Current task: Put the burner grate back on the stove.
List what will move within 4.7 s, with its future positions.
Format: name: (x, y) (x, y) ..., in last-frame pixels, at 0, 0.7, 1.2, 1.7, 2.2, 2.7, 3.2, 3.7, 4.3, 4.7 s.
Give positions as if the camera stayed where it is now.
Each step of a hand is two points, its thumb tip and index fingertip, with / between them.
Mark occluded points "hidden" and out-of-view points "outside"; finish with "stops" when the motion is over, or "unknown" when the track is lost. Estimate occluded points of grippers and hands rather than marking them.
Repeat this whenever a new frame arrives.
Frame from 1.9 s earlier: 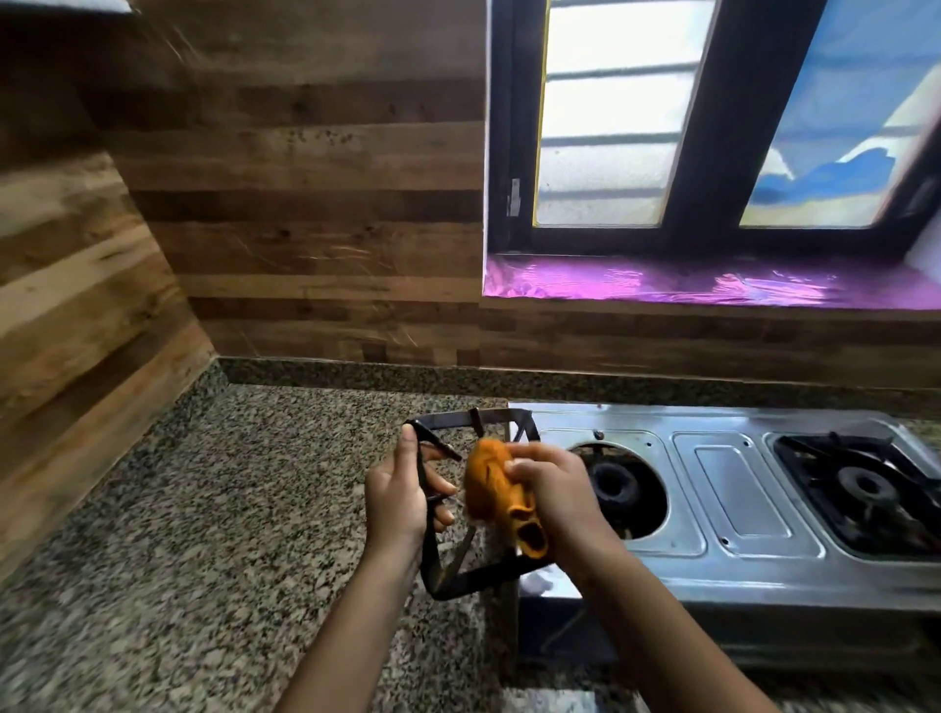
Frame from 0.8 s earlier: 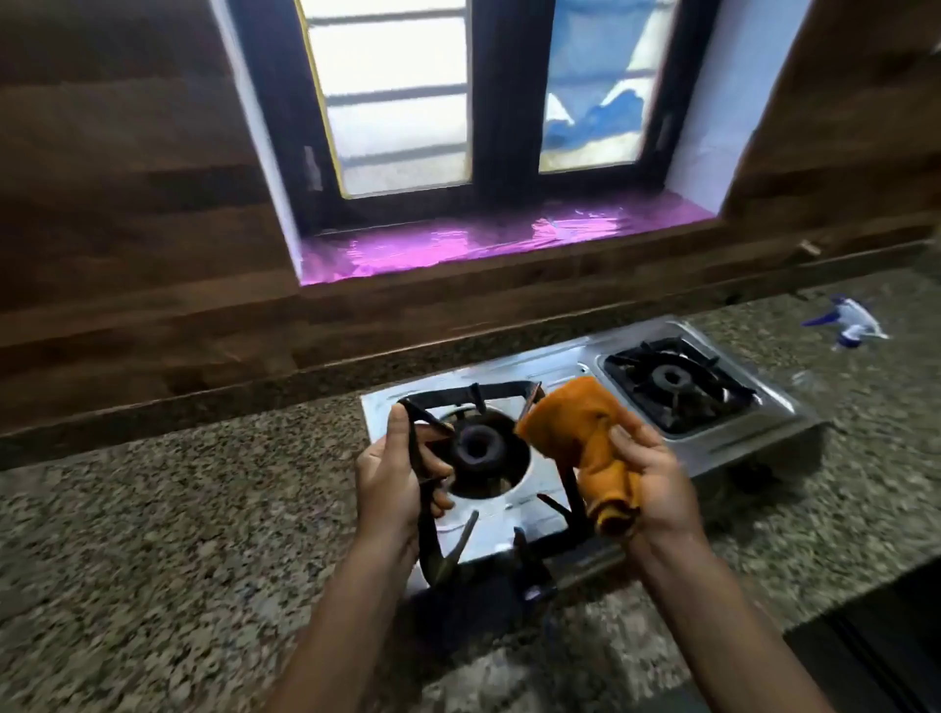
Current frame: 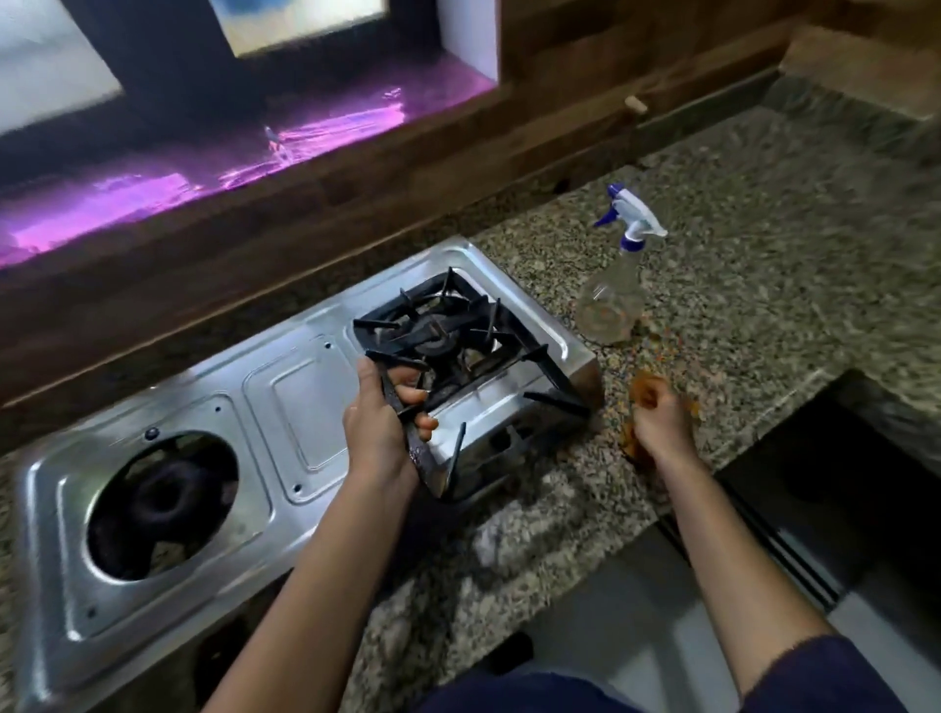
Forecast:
black square burner grate: (470, 393) (277, 459) (128, 517) (117, 525) (142, 523) (144, 511) (160, 502) stops
left hand: (372, 352)/(419, 373) (119, 437)/(201, 441) (33, 623)/(62, 603) outside (38, 603)/(24, 610) (87, 605)/(73, 618) (95, 590)/(81, 600) (98, 587)/(81, 605) (340, 474)/(331, 439) (558, 494)/(559, 463)
right hand: (638, 410)/(641, 387) (337, 382)/(334, 397) (214, 438)/(206, 455) (183, 442)/(170, 459) (139, 428)/(155, 436) (166, 424)/(143, 407) (223, 407)/(184, 409) (228, 404)/(199, 413) (367, 420)/(346, 407) (651, 440)/(662, 418)

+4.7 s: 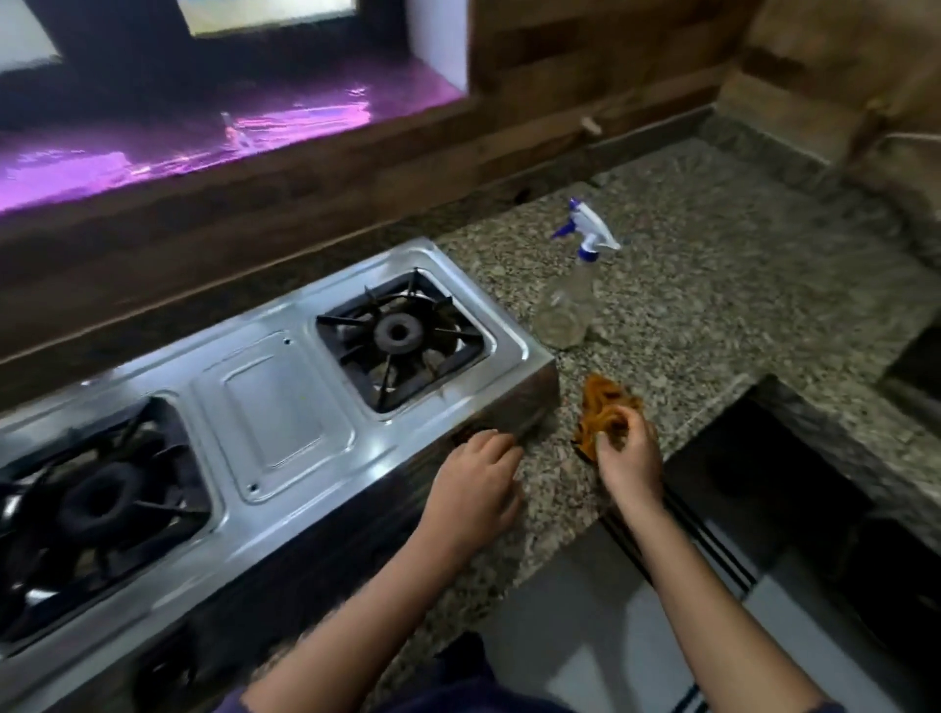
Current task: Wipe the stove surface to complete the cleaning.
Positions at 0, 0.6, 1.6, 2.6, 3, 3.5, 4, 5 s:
orange cloth: (603, 415) (591, 427) (62, 419) (227, 474) (92, 614) (90, 639) (314, 422) (267, 336)
left hand: (517, 488)/(518, 458) (500, 484)/(509, 441) outside/(3, 577) outside/(4, 599) outside outside (140, 534)/(164, 480) (157, 505)/(181, 486)
right hand: (600, 437)/(610, 416) (599, 408)/(597, 416) (22, 440)/(46, 431) (230, 498)/(203, 479) (74, 678)/(47, 637) (96, 710)/(33, 675) (306, 461)/(304, 427) (240, 361)/(246, 342)

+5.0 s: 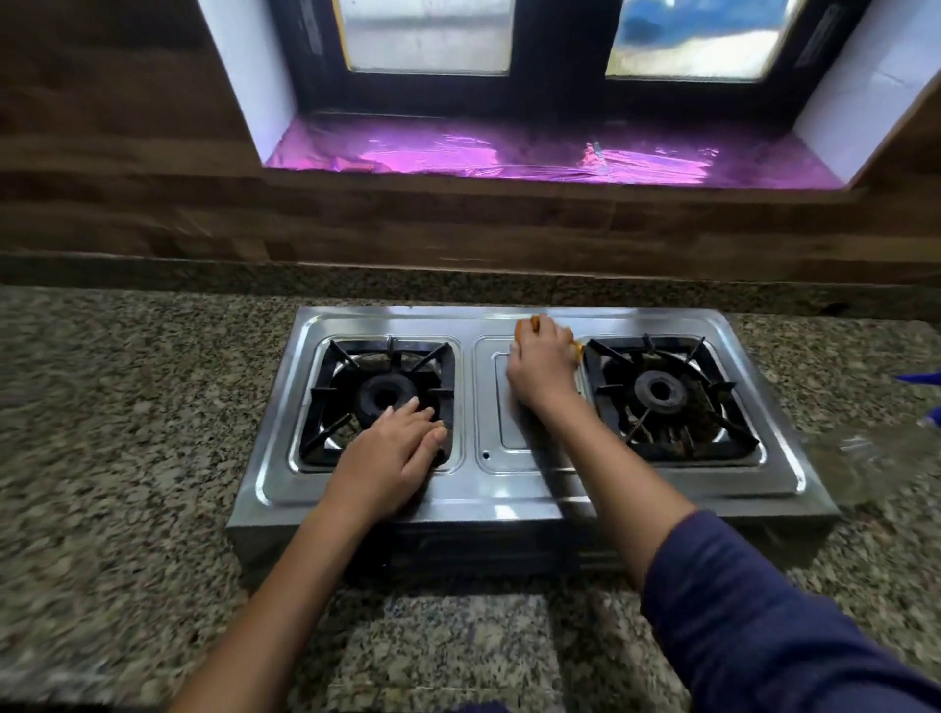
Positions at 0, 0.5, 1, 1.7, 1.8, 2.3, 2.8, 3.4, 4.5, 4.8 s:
orange cloth: (541, 337) (496, 460) (736, 475) (779, 463) (768, 437) (726, 360) (743, 395) (784, 465) (777, 444) (862, 530)
left hand: (440, 432)/(442, 422) (446, 406)/(443, 407) (570, 434)/(565, 427) (715, 450)/(727, 426) (707, 450)/(726, 430) (704, 450)/(724, 432) (704, 449)/(720, 432) (701, 450)/(722, 435) (704, 450)/(724, 438) (789, 460)/(780, 443)
right hand: (518, 347)/(526, 334) (476, 505)/(463, 470) (754, 505)/(747, 474) (803, 501)/(780, 458) (793, 475)/(766, 430) (739, 379)/(716, 348) (762, 417)/(737, 374) (802, 492)/(776, 451) (807, 471)/(771, 429) (866, 536)/(847, 481)

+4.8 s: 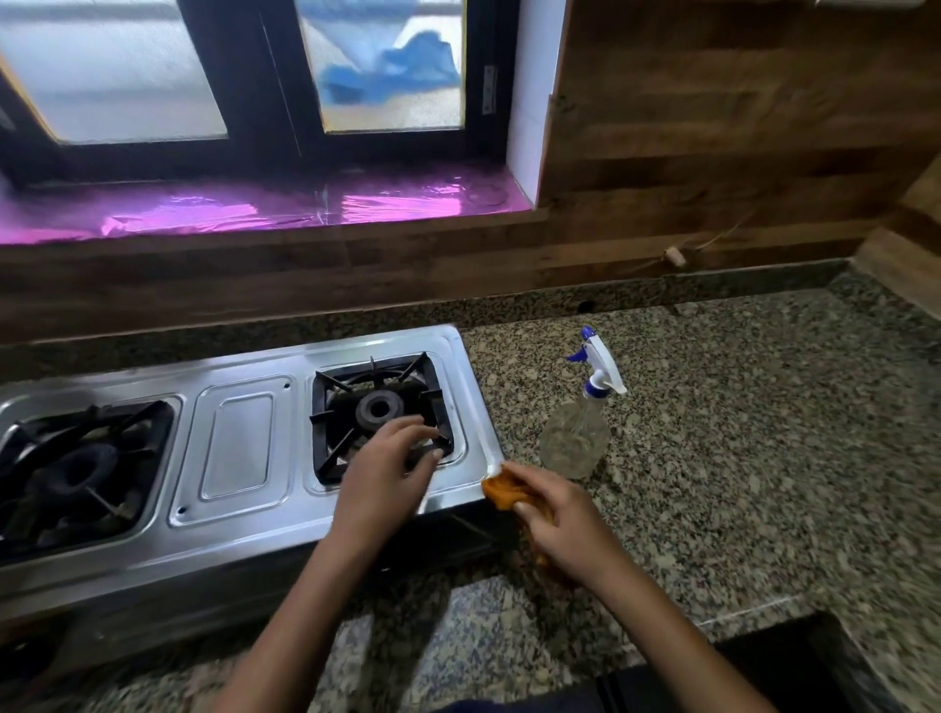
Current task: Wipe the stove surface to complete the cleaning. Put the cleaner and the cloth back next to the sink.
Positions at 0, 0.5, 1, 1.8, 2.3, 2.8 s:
orange cloth: (515, 500) (553, 481) (571, 491) (613, 563) outside outside
clear spray bottle with white and blue nozzle: (582, 416) (582, 416) (582, 416) (671, 534) outside outside
left hand: (441, 451)/(440, 437) (555, 446)/(556, 466) (569, 452)/(582, 463) (611, 589)/(596, 563) outside outside
right hand: (519, 504)/(500, 458) (551, 484)/(597, 407) (586, 480)/(591, 435) (669, 526)/(681, 517) outside outside

